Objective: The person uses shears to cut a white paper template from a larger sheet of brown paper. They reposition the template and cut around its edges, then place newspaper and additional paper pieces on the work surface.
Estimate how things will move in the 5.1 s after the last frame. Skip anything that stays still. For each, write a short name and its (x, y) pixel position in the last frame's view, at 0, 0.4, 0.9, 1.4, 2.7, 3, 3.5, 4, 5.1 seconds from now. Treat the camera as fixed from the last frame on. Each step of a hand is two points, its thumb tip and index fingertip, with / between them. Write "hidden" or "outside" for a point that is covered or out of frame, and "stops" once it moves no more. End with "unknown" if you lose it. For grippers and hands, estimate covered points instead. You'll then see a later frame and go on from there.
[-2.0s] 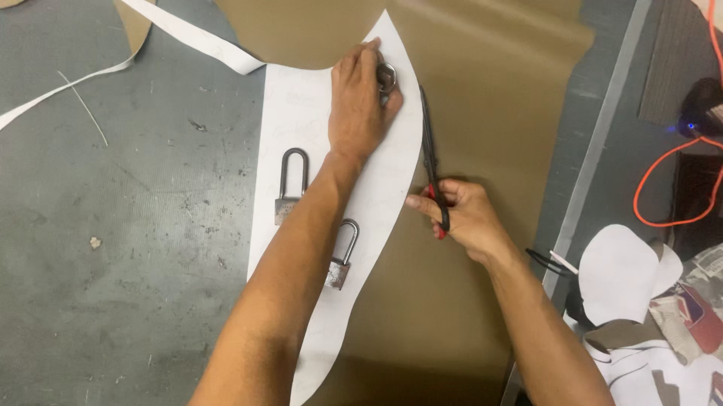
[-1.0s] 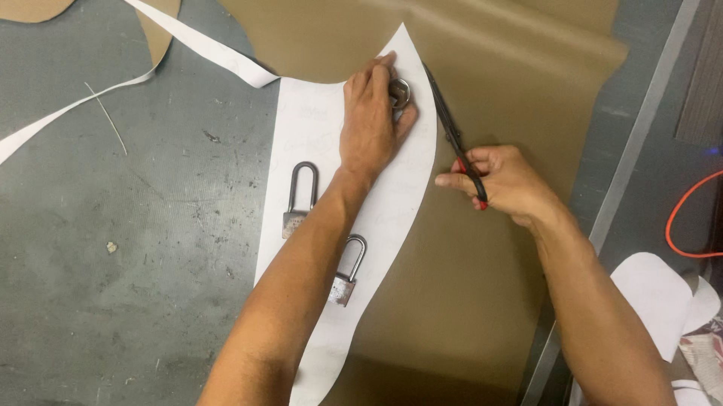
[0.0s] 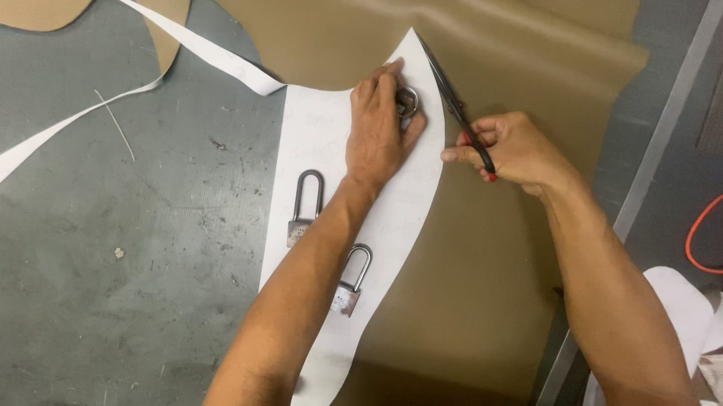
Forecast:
red and black handled shears: (455, 105) (450, 99) (511, 188) (507, 180) stops
large curved white pattern piece: (377, 220) (377, 220) (377, 220) (377, 220) (358, 223) (331, 235) (295, 296) (347, 382) outside
silver padlock: (348, 291) (348, 291) (348, 291) (356, 304) (164, 325) stops
metal socket: (406, 101) (406, 101) (399, 107) (354, 224) (157, 280) stops
left hand: (419, 117)/(401, 67) (417, 120)/(399, 69) (413, 114)/(393, 88) (374, 244)/(354, 225) outside outside (227, 354)/(210, 309) (240, 391)/(237, 343) outside
right hand: (445, 159)/(461, 153) (445, 153)/(459, 144) (490, 255)/(534, 212) (329, 349)/(356, 313) outside/(380, 390) outside/(367, 385) outside/(370, 387) outside outside

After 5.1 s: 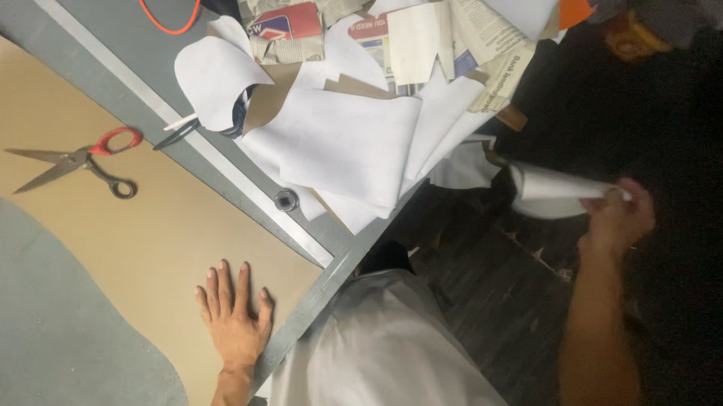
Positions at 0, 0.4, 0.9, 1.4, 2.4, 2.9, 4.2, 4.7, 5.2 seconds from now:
red and black handled shears: (81, 158) (81, 158) (81, 158) (99, 140) (135, 52) stops
large curved white pattern piece: (559, 189) (516, 157) hidden hidden hidden hidden hidden hidden hidden
newspaper template with red Home Depot ad: (288, 27) (288, 27) (288, 27) (288, 27) (288, 27) outside (203, 264) (223, 293) (164, 312)
left hand: (263, 292)/(246, 268) (267, 289)/(248, 264) (255, 296)/(227, 268) (212, 338)/(185, 318) (219, 344)/(194, 325) (213, 331)/(191, 312) (188, 314)/(183, 292) (208, 333)/(210, 324) (32, 341)/(17, 331)
right hand: (613, 195)/(626, 183) (497, 204)/(495, 197) (263, 164)/(258, 157) (80, 161)/(55, 130) (154, 85)/(137, 62) (316, 47)/outside (214, 224)/(213, 188) (241, 237)/(233, 219) (243, 284)/(223, 273)

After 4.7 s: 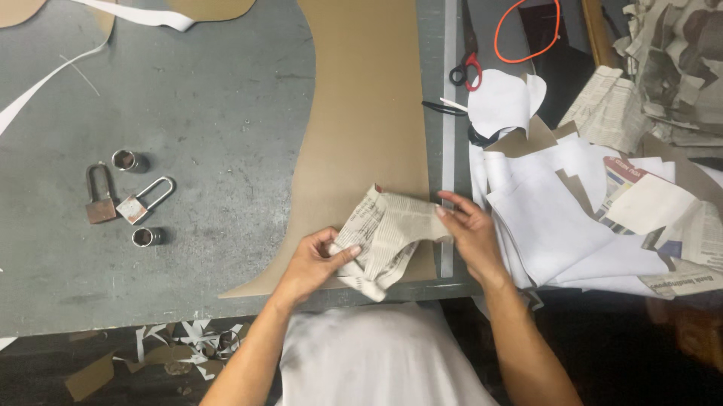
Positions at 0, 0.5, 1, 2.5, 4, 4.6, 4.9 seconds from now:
newspaper template with red Home Depot ad: (390, 235) (372, 213) (365, 195) (368, 195) (388, 173) (411, 175) (404, 171)
left hand: (357, 250)/(356, 245) (286, 152)/(296, 140) (295, 138)/(307, 129) (359, 257)/(381, 237) (376, 137)/(377, 101) (363, 149)/(361, 121) (327, 217)/(320, 192)
right hand: (440, 212)/(438, 195) (432, 245)/(423, 225) (414, 244)/(413, 228) (398, 237)/(395, 235) (417, 246)/(424, 252) (479, 228)/(493, 208) (503, 155)/(513, 132)

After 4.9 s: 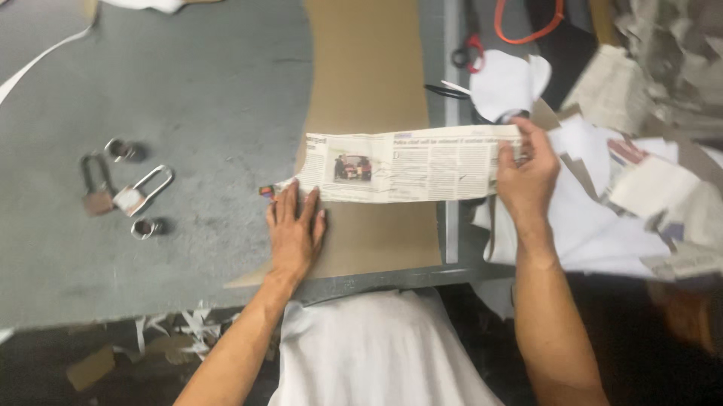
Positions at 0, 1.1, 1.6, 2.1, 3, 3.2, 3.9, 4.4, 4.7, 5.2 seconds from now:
newspaper template with red Home Depot ad: (401, 165) (403, 165) (337, 162) (343, 139) (353, 138) (365, 147) (503, 98) (660, 117) (666, 138) (678, 147)
left hand: (322, 214)/(314, 188) (355, 256)/(354, 257) (327, 231)/(329, 229) (333, 247)/(337, 244) (320, 191)/(315, 164) (317, 189)/(316, 166) (314, 190)/(316, 174) (330, 201)/(326, 180) (354, 223)/(347, 201) (356, 227)/(346, 205)
right hand: (504, 145)/(514, 122) (499, 55)/(497, 18) (325, 88)/(332, 19) (329, 159)/(332, 117) (348, 193)/(363, 157) (364, 187)/(369, 168) (554, 135)/(561, 131) (674, 136)/(683, 138) (673, 150)/outside (682, 199)/(691, 188)

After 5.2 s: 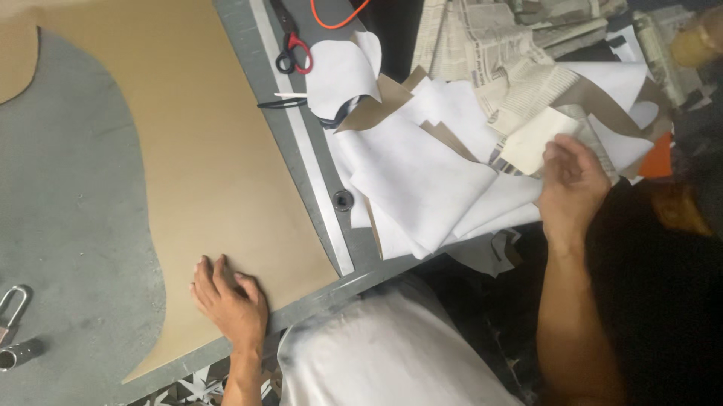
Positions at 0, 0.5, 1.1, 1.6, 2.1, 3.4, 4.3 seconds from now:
newspaper template with red Home Depot ad: (531, 96) (517, 89) (425, 33) (433, 64) stops
folded white piece with brown backing: (418, 186) (418, 186) (418, 186) (418, 186) (418, 186) (529, 65) (589, 90)
left hand: (239, 275)/(220, 257) (241, 276)/(223, 258) (237, 272)/(218, 254) (298, 260)/(298, 242) (380, 239)/(383, 230) (418, 243)/(401, 225) (392, 231)/(371, 199)
right hand: (551, 152)/(558, 137) (534, 83)/(604, 27) (427, 58)/(414, 47) (440, 189)/(423, 139) (462, 209)/(438, 204) (618, 100)/(610, 61) (435, 214)/(431, 191)

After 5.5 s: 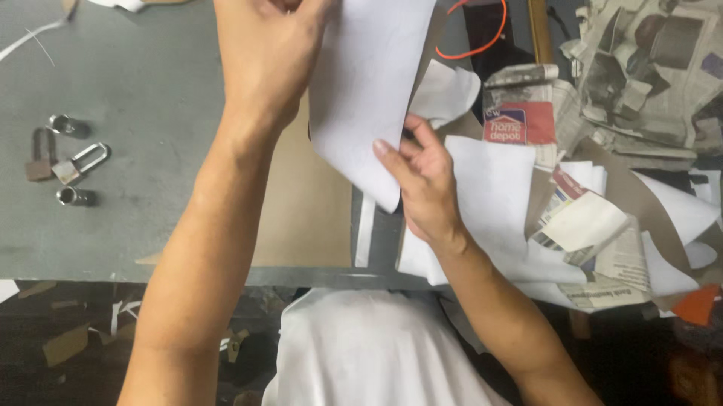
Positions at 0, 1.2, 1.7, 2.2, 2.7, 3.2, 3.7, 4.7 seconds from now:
long white strip with brown backing: (367, 90) (305, 133) (298, 132) (337, 135) (327, 128) (330, 144) (340, 136) (352, 137)
long white strip with brown backing: hidden (343, 145) (350, 144) (465, 328) (411, 287) (288, 142) (293, 138) (285, 134)
left hand: outside (284, 88)/(283, 56) (308, 146)/(308, 119) (349, 149)/(349, 121) (354, 165)/(356, 129) (272, 212)/(280, 200) (275, 216)/(267, 179) (292, 212)/(289, 170)
right hand: (381, 150)/(386, 119) (344, 223)/(352, 216) (349, 225)/(355, 217) (443, 258)/(444, 239) (422, 228)/(425, 203) (306, 52)/(311, 44) (327, 180)/(337, 153) (378, 183)/(386, 165)

